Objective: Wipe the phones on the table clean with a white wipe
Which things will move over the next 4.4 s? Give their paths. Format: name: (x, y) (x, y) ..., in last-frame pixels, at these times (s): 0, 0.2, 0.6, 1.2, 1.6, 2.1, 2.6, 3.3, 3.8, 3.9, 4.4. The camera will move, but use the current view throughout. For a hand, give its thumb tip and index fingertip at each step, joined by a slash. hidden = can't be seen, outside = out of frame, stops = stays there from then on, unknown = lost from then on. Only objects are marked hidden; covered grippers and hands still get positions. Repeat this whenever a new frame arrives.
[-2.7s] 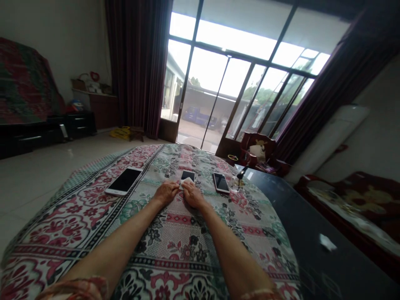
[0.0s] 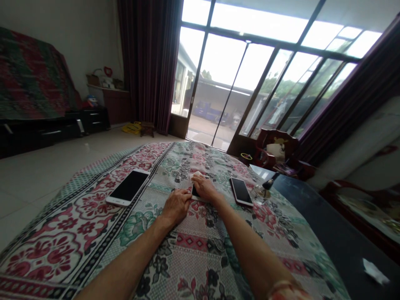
white wipe: (197, 176) (198, 174) (198, 183) (202, 188) (203, 177) (197, 177) (200, 191) (200, 175) (205, 179) (209, 181) (211, 184)
left hand: (191, 200)/(193, 201) (190, 199)/(194, 200) (190, 199)/(194, 200) (190, 200)/(194, 200) (190, 200)/(195, 198) (190, 200)/(195, 198) (189, 200)/(195, 199) (189, 200)/(195, 198) (184, 196)/(189, 196) (182, 194)/(186, 193) (192, 204)/(184, 188)
right hand: (194, 181)/(189, 183) (196, 176)/(192, 177) (197, 192)/(192, 186) (202, 196)/(196, 190) (204, 180)/(198, 179) (196, 183)/(192, 181) (200, 203)/(192, 196) (200, 177)/(194, 177) (206, 183)/(200, 181) (208, 186)/(202, 182) (211, 188)/(208, 182)

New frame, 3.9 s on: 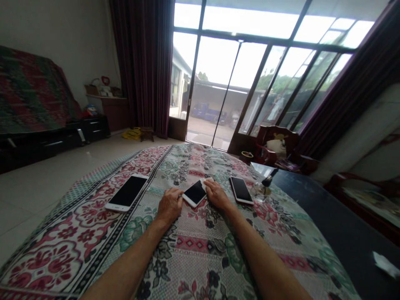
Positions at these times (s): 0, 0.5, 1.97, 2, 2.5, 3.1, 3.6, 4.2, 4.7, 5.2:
white wipe: (208, 182) (209, 185) (204, 184) (207, 183) (194, 194) (207, 190) (205, 190) (197, 197) (211, 191) (202, 195)
left hand: (181, 197)/(185, 195) (192, 205)/(183, 190) (188, 205)/(183, 191) stops
right hand: (207, 187)/(201, 183) (210, 188)/(206, 182) (203, 188)/(200, 185) (204, 187)/(202, 185) (191, 199)/(188, 200) (204, 192)/(202, 195) (204, 192)/(202, 196) (192, 201)/(192, 206) (210, 191)/(208, 196) (198, 196)/(197, 202)

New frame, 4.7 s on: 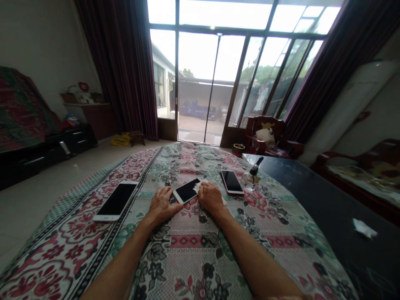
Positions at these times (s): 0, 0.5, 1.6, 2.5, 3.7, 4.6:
white wipe: (202, 187) (193, 193) (187, 190) (197, 189) (196, 196) (201, 191)
right hand: (201, 187)/(199, 192) (190, 194)/(189, 200) (179, 197)/(175, 194) (190, 192)/(187, 187) (185, 203)/(181, 195) (196, 193)/(196, 187)

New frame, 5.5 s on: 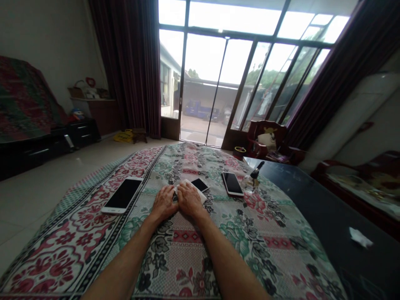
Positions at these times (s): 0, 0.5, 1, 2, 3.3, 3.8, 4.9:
white wipe: (191, 189) (205, 187) (195, 190) (202, 187) (200, 189) (185, 193) (186, 189)
right hand: (179, 191)/(176, 190) (197, 184)/(196, 181) (183, 190)/(180, 190) (195, 191)/(191, 186) (191, 194)/(189, 188) (186, 198)/(185, 204) (187, 194)/(184, 195)

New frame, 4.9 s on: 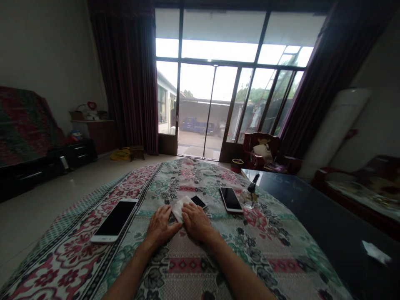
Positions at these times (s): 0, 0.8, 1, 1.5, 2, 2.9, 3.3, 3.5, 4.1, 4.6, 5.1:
white wipe: (182, 208) (179, 207) (199, 197) (187, 205) (197, 201) (201, 203) (186, 211) (189, 207) (192, 203) (188, 202) (198, 199)
right hand: (184, 214)/(181, 215) (180, 216)/(176, 216) (195, 203)/(192, 203) (186, 212)/(185, 217) (197, 207)/(196, 207) (202, 205)/(200, 206) (186, 216)/(183, 217) (188, 211)/(184, 212) (190, 208)/(187, 209) (189, 207)/(184, 205) (198, 204)/(193, 202)

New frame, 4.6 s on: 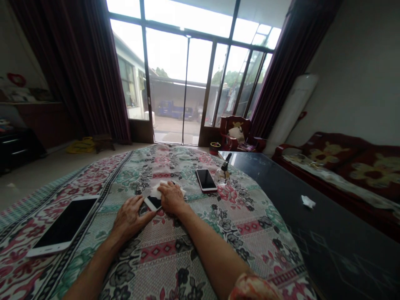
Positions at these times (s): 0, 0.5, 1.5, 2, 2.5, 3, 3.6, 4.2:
white wipe: (161, 189) (172, 184) (170, 194) (163, 204) (157, 197) (168, 201) (162, 193) (165, 205)
right hand: (162, 194)/(157, 193) (173, 189)/(167, 188) (157, 199)/(153, 200) (161, 212)/(154, 213) (151, 202)/(146, 203) (170, 206)/(162, 207) (157, 199)/(151, 199) (166, 211)/(158, 212)

